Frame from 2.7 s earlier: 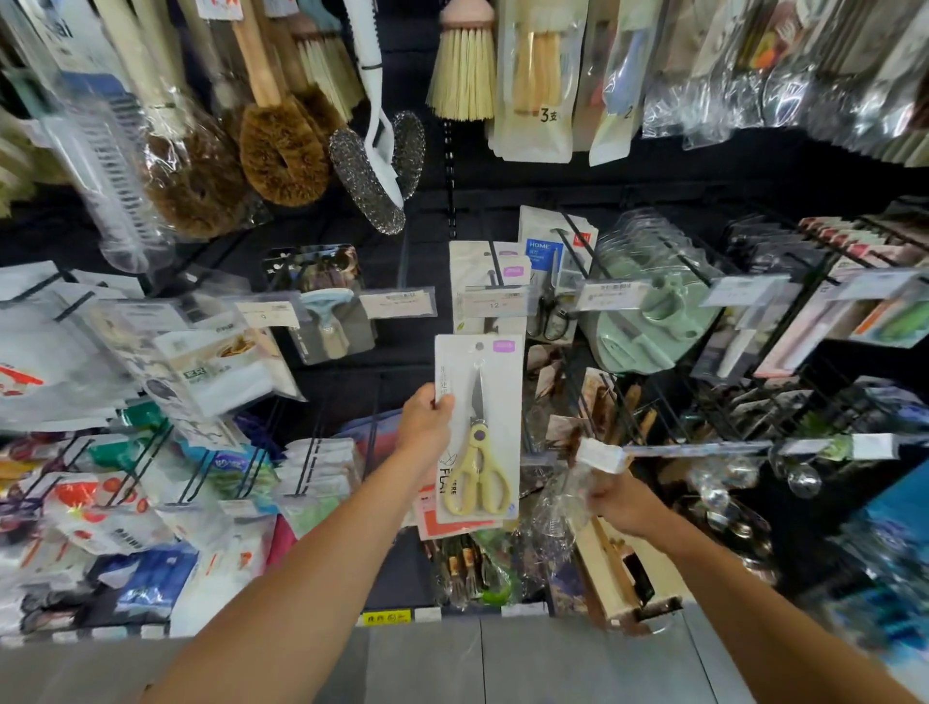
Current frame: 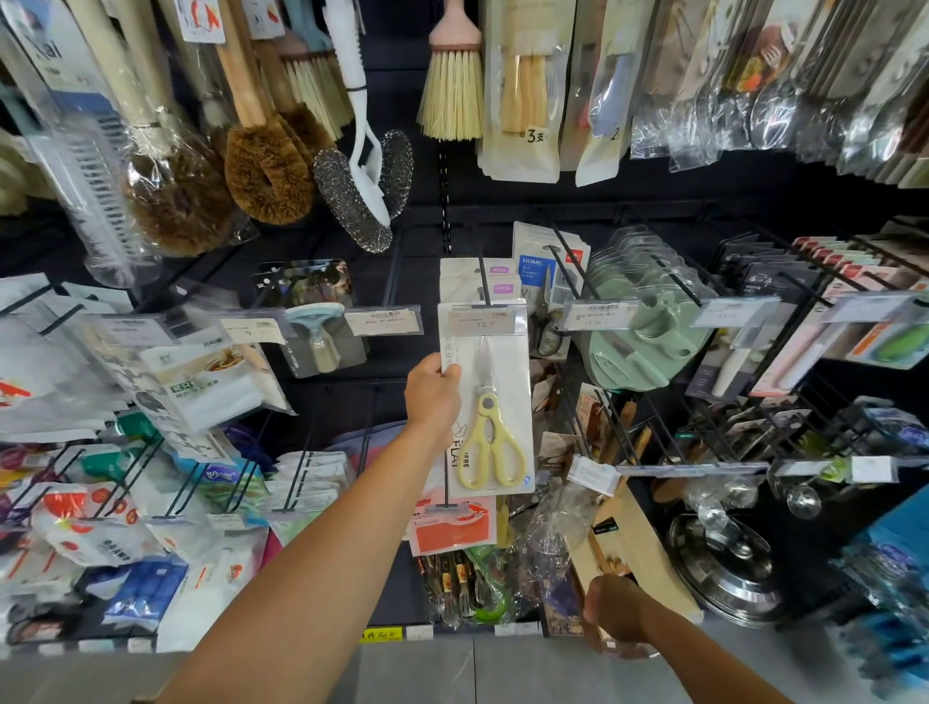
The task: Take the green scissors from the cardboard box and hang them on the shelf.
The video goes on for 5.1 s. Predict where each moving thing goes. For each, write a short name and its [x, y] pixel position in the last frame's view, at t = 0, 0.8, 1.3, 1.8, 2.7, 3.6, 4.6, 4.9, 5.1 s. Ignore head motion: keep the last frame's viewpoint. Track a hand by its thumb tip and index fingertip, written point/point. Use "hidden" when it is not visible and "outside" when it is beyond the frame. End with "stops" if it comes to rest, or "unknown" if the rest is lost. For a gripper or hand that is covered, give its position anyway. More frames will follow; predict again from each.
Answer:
yellow scissors pack: [486, 398] [485, 360] stops
left hand: [450, 370]/[463, 369] [460, 350]/[447, 355] [376, 642]/[360, 664] outside outside outside outside outside outside
right hand: [592, 599]/[588, 598] [640, 651]/[633, 622] outside outside outside outside outside outside outside

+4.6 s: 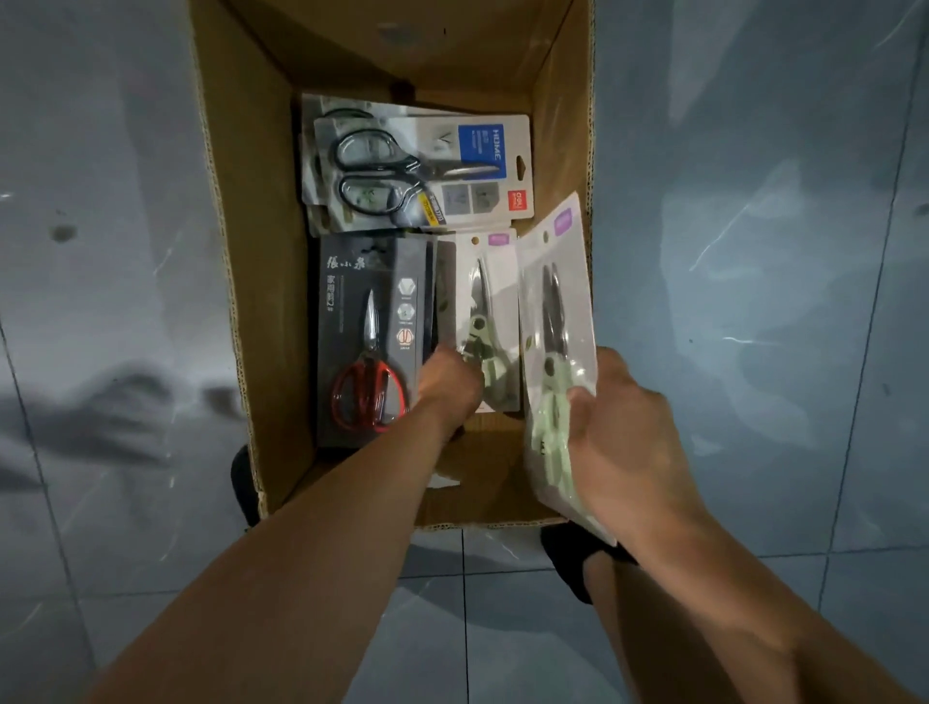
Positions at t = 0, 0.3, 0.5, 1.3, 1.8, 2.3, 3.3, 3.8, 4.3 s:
green scissors pack: [560, 370] [567, 358] [577, 365] [582, 367] [578, 365] [577, 364] hidden hidden hidden
left hand: [471, 363]/[467, 356] [462, 343]/[439, 340] [483, 326]/[438, 337] [485, 331]/[437, 330] [490, 369]/[447, 398] [496, 313]/[455, 326] unknown
right hand: [579, 389]/[577, 365] [582, 398]/[584, 386] [588, 382]/[579, 362] [599, 386]/[586, 363] stops

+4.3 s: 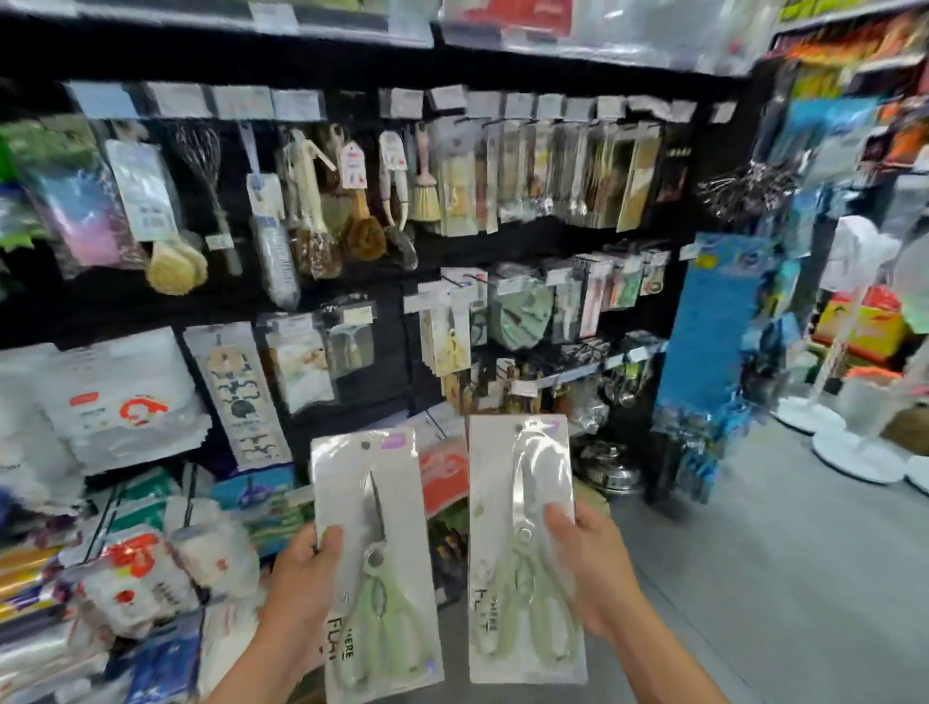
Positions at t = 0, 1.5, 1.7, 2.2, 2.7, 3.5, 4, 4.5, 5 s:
green scissors pack: [524, 544] [493, 351] [487, 339] [476, 335] [472, 341] [475, 342] [470, 341] [472, 354] [471, 344]
green scissors pack: [376, 560] [440, 376] [441, 372] [443, 372] [442, 371] [437, 370] [438, 372] [437, 376] [438, 381]
left hand: [338, 527]/[356, 527] [414, 363]/[420, 361] [416, 362]/[423, 357] [417, 360]/[423, 356] [416, 359]/[423, 354] [413, 357]/[419, 354] [414, 359]/[421, 356] [411, 365]/[420, 357] [411, 368]/[418, 363]
right hand: [546, 506]/[528, 497] [497, 330]/[492, 332] [493, 326]/[493, 323] [486, 322]/[486, 328] [480, 326]/[484, 333] [482, 327]/[486, 335] [477, 325]/[481, 332] [483, 338]/[484, 342] [480, 326]/[482, 333]

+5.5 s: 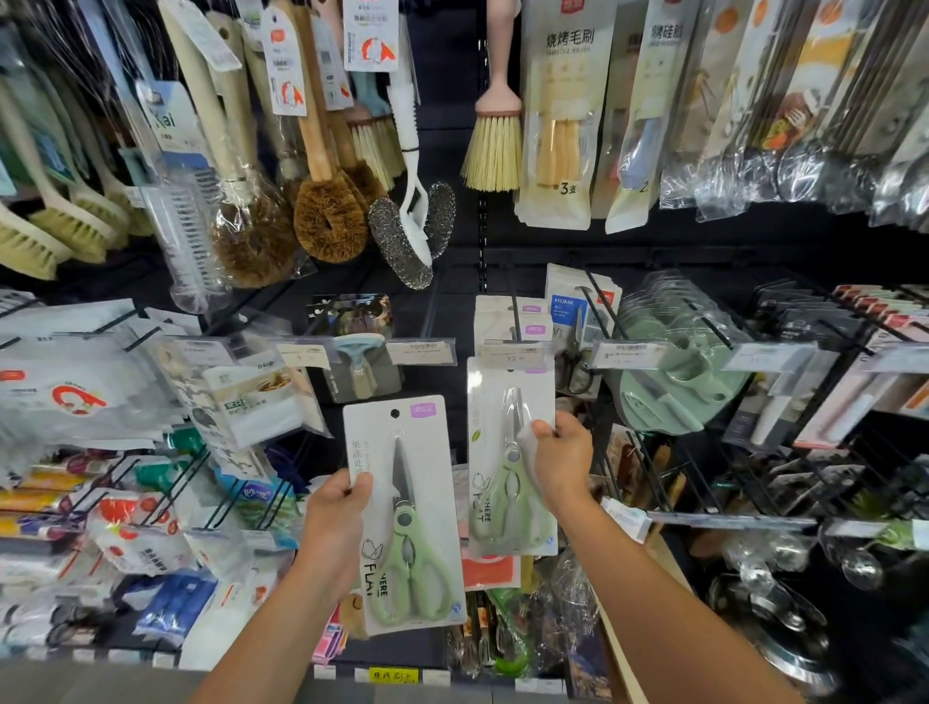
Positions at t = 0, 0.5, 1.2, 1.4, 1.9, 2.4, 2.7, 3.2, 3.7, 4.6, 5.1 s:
green scissors pack: [512, 456] [514, 428] [518, 461] [520, 453] [514, 441] [517, 450] [516, 442] [510, 441] [516, 443] [544, 473] [572, 489]
green scissors pack: [404, 514] [398, 525] [386, 533] [389, 532] [385, 533] [386, 536] [382, 532] [383, 526] [381, 524] [360, 528] [368, 523]
left hand: [366, 475]/[385, 474] [361, 484]/[380, 484] [357, 492]/[376, 487] [362, 492]/[382, 487] [361, 489]/[381, 489] [365, 491]/[382, 488] [358, 489]/[379, 484] [359, 484]/[377, 480] [354, 479]/[373, 472] [362, 477]/[378, 480] [369, 477]/[384, 482]
right hand: [541, 430]/[542, 438] [540, 403]/[533, 408] [547, 439]/[546, 452] [548, 428]/[552, 443] [546, 412]/[550, 431] [549, 426]/[551, 438] [546, 422]/[546, 437] [538, 417]/[535, 428] [544, 422]/[542, 431] [576, 435]/[584, 451] [596, 449]/[585, 452]

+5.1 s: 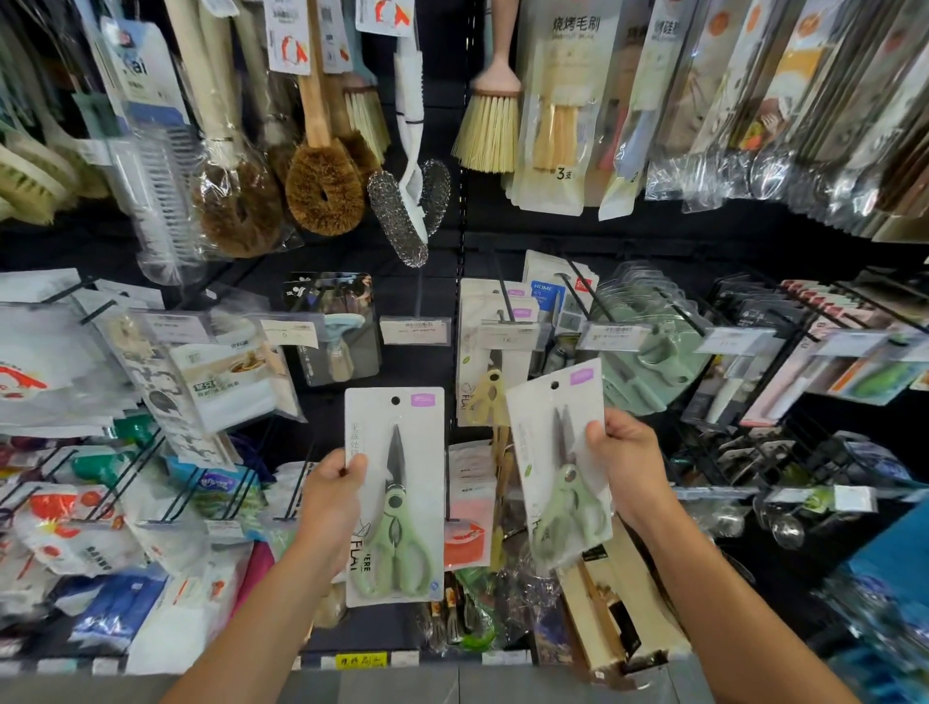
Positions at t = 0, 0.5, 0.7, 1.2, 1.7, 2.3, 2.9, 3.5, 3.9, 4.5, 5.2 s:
green scissors pack: [562, 464] [573, 424] [606, 406] [615, 390] [614, 400] [568, 445] [568, 497] [517, 430] [512, 423] [498, 414] [499, 399]
green scissors pack: [395, 495] [413, 485] [447, 474] [500, 435] [515, 416] [507, 394] [497, 358] [497, 358] hidden hidden hidden
clear hinged price tag holder: [508, 335] [508, 335] [511, 332] [512, 314] [512, 319] [505, 337] stops
left hand: [359, 458]/[377, 463] [382, 443]/[399, 444] [422, 432]/[436, 438] [465, 391]/[481, 391] [470, 386]/[483, 389] [474, 358]/[475, 363] [467, 402]/[465, 412] [379, 532]/[379, 537] [397, 600]/[392, 606] [395, 610]/[394, 610] [387, 602]/[382, 599]
right hand: [584, 426]/[574, 429] [562, 377]/[556, 365] [578, 359]/[577, 359] [584, 341]/[576, 329] [589, 354]/[589, 345] [589, 394]/[572, 400] [589, 444]/[587, 460] [547, 399]/[542, 406] [541, 387]/[537, 398] [528, 386]/[525, 402] [526, 365]/[518, 367]

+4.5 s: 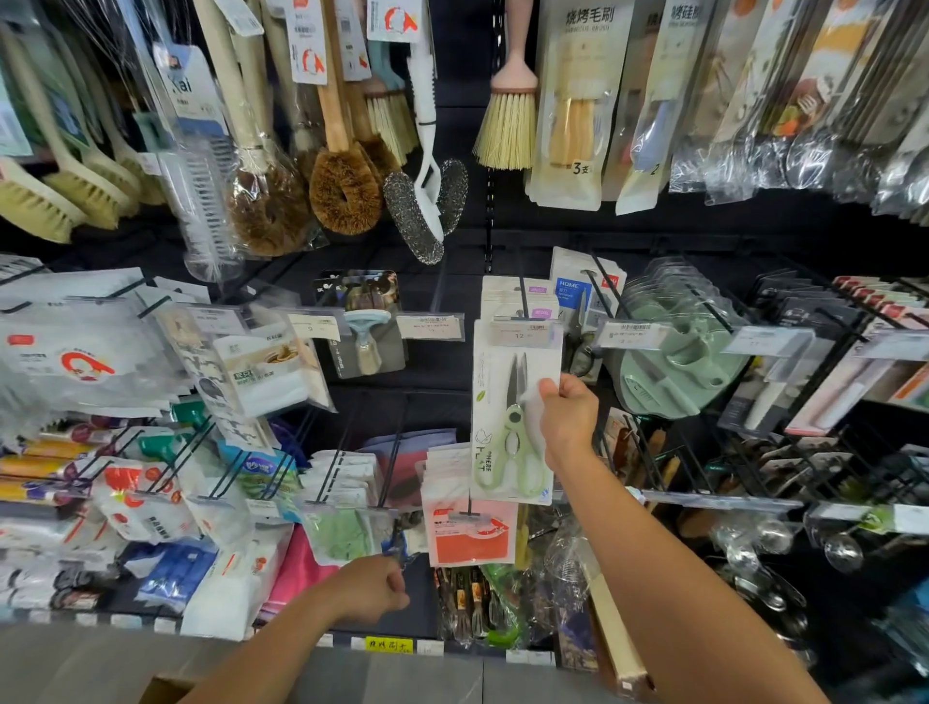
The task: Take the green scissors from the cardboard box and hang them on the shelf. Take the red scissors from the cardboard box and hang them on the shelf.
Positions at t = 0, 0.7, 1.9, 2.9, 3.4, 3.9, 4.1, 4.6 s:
green scissors pack: [515, 411] [518, 396] [517, 384] [517, 384] [517, 384] [517, 384] [517, 384] hidden
left hand: [407, 594]/[406, 594] [399, 585]/[395, 582] outside unknown
right hand: [544, 383]/[541, 399] [545, 362]/[537, 364] outside unknown

